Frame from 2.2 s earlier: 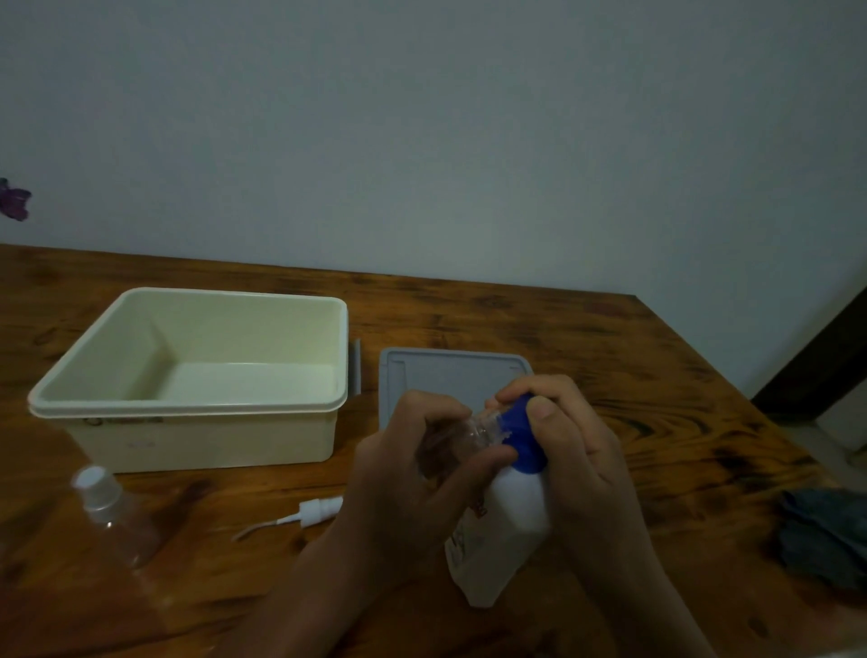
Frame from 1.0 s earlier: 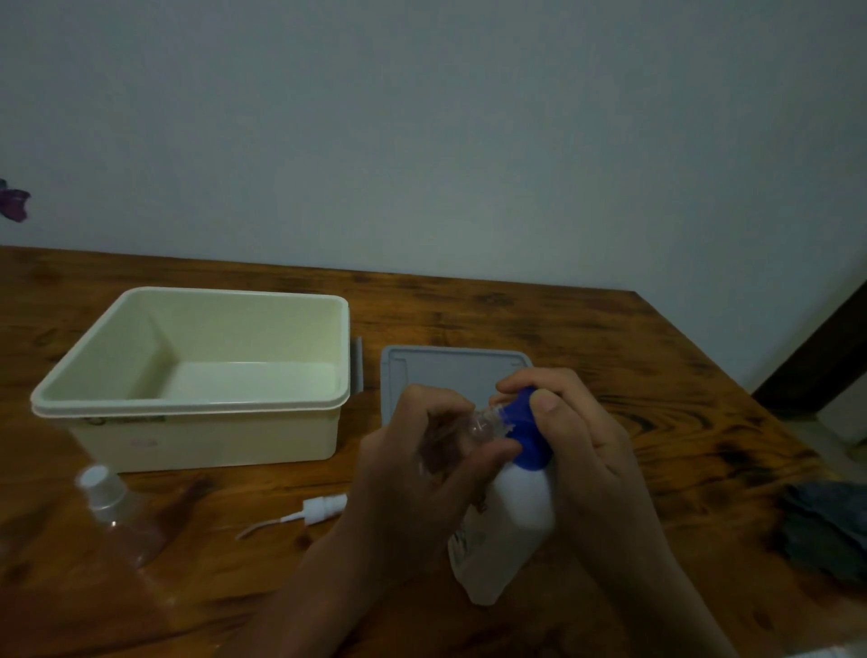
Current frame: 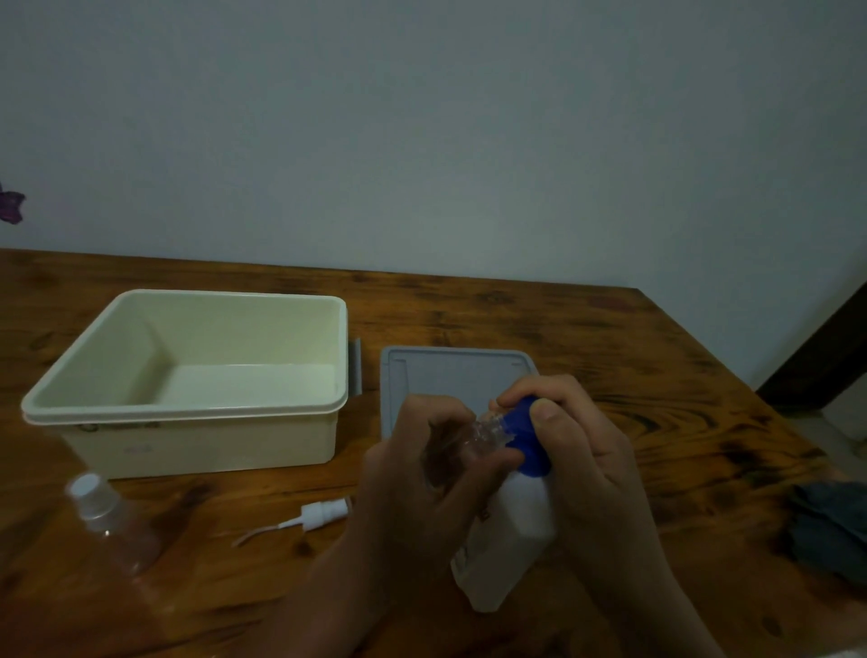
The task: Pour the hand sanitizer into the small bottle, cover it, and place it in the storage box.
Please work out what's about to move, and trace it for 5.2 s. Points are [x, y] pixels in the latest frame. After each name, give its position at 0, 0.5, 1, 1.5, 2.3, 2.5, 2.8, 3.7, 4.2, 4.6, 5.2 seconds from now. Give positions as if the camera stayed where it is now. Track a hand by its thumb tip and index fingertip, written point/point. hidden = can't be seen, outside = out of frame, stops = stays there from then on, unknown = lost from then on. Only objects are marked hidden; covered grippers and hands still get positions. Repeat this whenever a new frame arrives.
small clear plastic bottle: [469, 445] [459, 446] [382, 440] [208, 528] [210, 544] [208, 543] [209, 542] [213, 551] [207, 562] [207, 562] [221, 571]
white spray cap with tube: [316, 516] [316, 516] [316, 516] [316, 516] [309, 521] [309, 500] [293, 515] [233, 518] [246, 524] [238, 535] [267, 532]
white sanitizer bottle with blue pump: [505, 529] [509, 532] [508, 499] stops
left hand: [516, 448]/[479, 409] [502, 443]/[473, 415] [417, 448]/[420, 407] [240, 534]/[233, 482] [241, 549]/[229, 506] [242, 549]/[231, 503] [245, 545]/[232, 504] [252, 551]/[245, 510] [255, 558]/[249, 518] [254, 557]/[251, 514] [259, 571]/[263, 520]
right hand: [545, 410]/[499, 404] [552, 406]/[500, 395] [578, 386]/[567, 311] [283, 526]/[264, 486] [293, 523]/[277, 465] [296, 512]/[274, 486] [291, 529]/[254, 501] [226, 546]/[178, 480] [174, 564]/[205, 469] [220, 570]/[236, 538] [211, 573]/[252, 535]

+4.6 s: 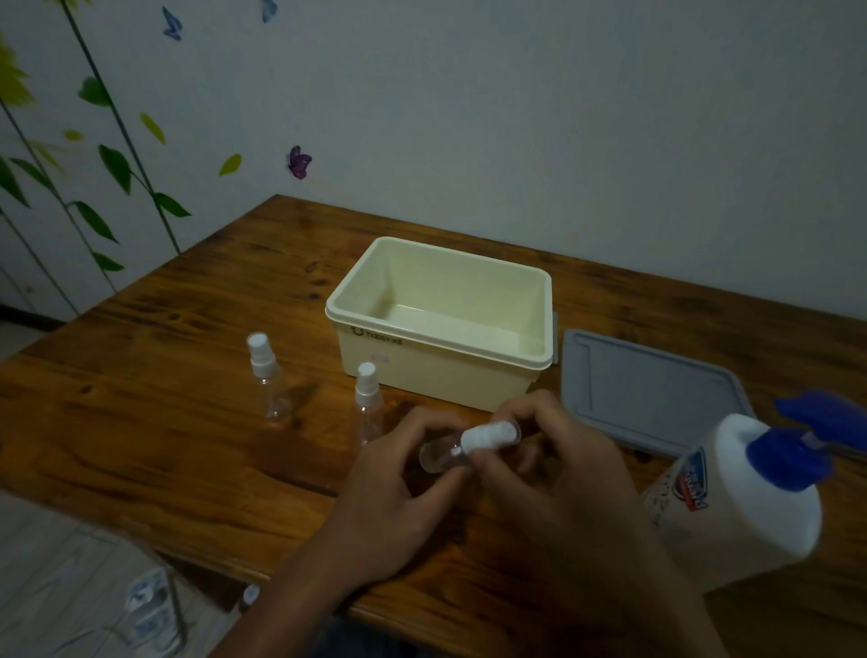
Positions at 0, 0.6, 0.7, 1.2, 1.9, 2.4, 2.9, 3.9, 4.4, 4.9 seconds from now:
small clear plastic bottle: [442, 453] [450, 464] [449, 463] [450, 469] [462, 469] [468, 465] [459, 375] [389, 321] stops
white spray cap with tube: [488, 437] [506, 443] [501, 444] [507, 452] [497, 439] [491, 428] [491, 324] [398, 287] [397, 296] [395, 304]
left hand: [474, 464]/[479, 429] [478, 475]/[486, 438] [479, 475]/[486, 438] [480, 481]/[487, 444] [484, 480]/[489, 431] [484, 480]/[480, 442] [490, 402]/[495, 327] [370, 255]/[383, 249] [370, 254]/[381, 250] [364, 241]/[372, 234]
right hand: [471, 458]/[484, 439] [465, 457]/[487, 443] [467, 464]/[479, 423] [467, 468]/[488, 446] [479, 462]/[476, 449] [466, 448]/[484, 460] [450, 352]/[453, 332] [387, 299]/[401, 313] [378, 307]/[393, 335] [391, 298]/[402, 321]

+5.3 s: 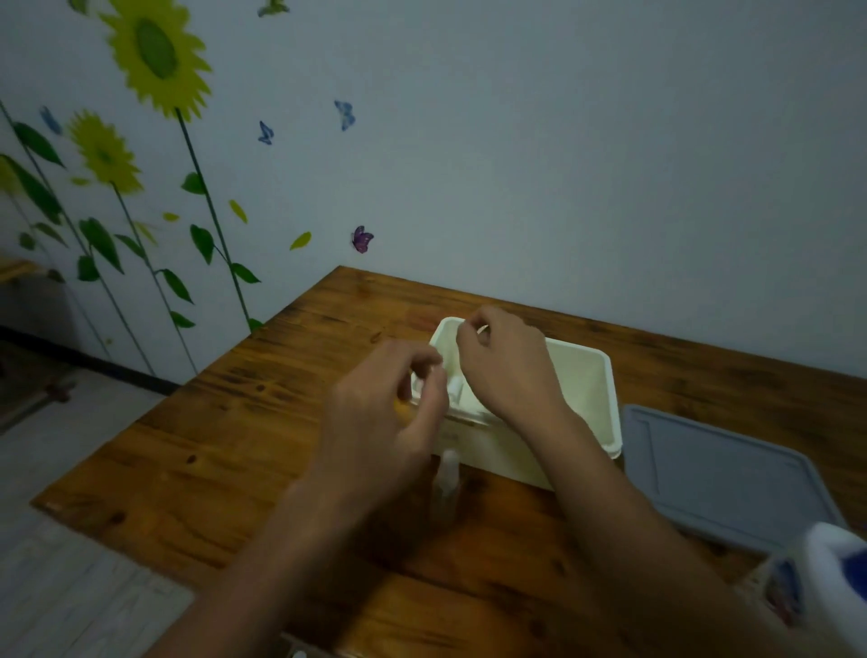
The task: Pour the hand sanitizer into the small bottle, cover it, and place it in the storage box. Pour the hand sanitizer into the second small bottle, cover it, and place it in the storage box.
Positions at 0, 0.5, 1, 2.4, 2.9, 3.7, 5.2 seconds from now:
small clear plastic bottle: [446, 497] [445, 496] [518, 526] [501, 536] [476, 499] [469, 491] [769, 532]
white spray cap with tube: [448, 467] [448, 467] [581, 518] [573, 540] [597, 529] [558, 540] [607, 553]
white sanitizer bottle with blue pump: [813, 590] [813, 590] [813, 590] [813, 590] [813, 590] [813, 590] [806, 644]
left hand: [450, 391]/[448, 376] [477, 501]/[460, 470] [549, 549]/[555, 505] [536, 557]/[544, 522] [506, 505]/[508, 482] [499, 497]/[497, 473] [843, 578]/[839, 520]
right hand: [471, 325]/[465, 336] [500, 503]/[501, 492] [560, 513]/[558, 524] [546, 558]/[555, 538] [577, 531]/[591, 525] [540, 550]/[539, 523] outside/[865, 497]

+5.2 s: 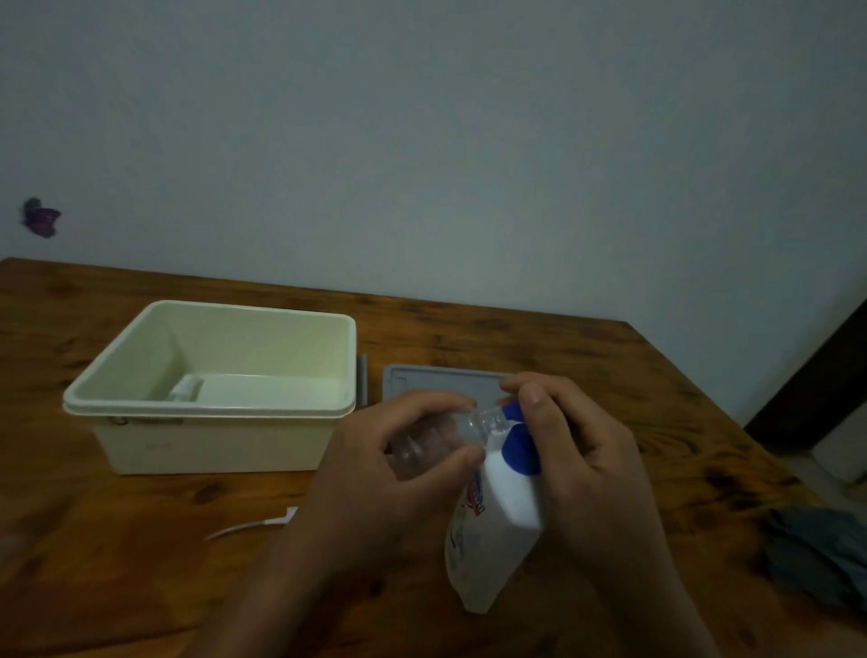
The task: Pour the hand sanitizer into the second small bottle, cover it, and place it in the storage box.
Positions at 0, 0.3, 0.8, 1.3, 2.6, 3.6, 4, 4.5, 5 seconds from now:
small clear plastic bottle: [442, 437] [452, 432] [449, 440] [450, 445] [449, 447] [449, 454] stops
left hand: [479, 455]/[480, 408] [488, 447]/[491, 396] [488, 447]/[482, 388] [489, 448]/[477, 391] [485, 448]/[472, 390] [484, 452]/[474, 395] [487, 451]/[475, 396] [486, 455]/[476, 401] [487, 459]/[475, 404]
right hand: [529, 388]/[497, 385] [540, 390]/[498, 390] [539, 388]/[502, 382] [529, 398]/[503, 404] [535, 404]/[497, 401] [532, 417]/[496, 416] [532, 413]/[500, 407] [540, 413]/[501, 398] [542, 415]/[501, 400]

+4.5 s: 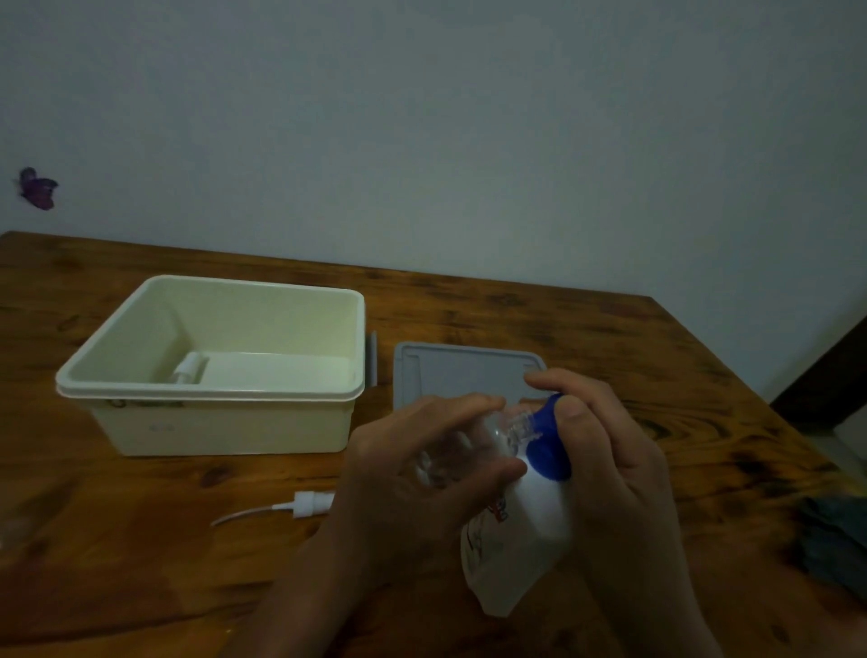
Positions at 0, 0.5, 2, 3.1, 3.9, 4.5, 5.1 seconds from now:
left hand: [508, 449]/[496, 388] [508, 455]/[495, 390] [515, 456]/[501, 386] [511, 462]/[497, 390] stops
right hand: [570, 404]/[524, 384] [573, 406]/[525, 387] [585, 410]/[529, 389] [582, 410]/[528, 387] [570, 419]/[521, 409] stops

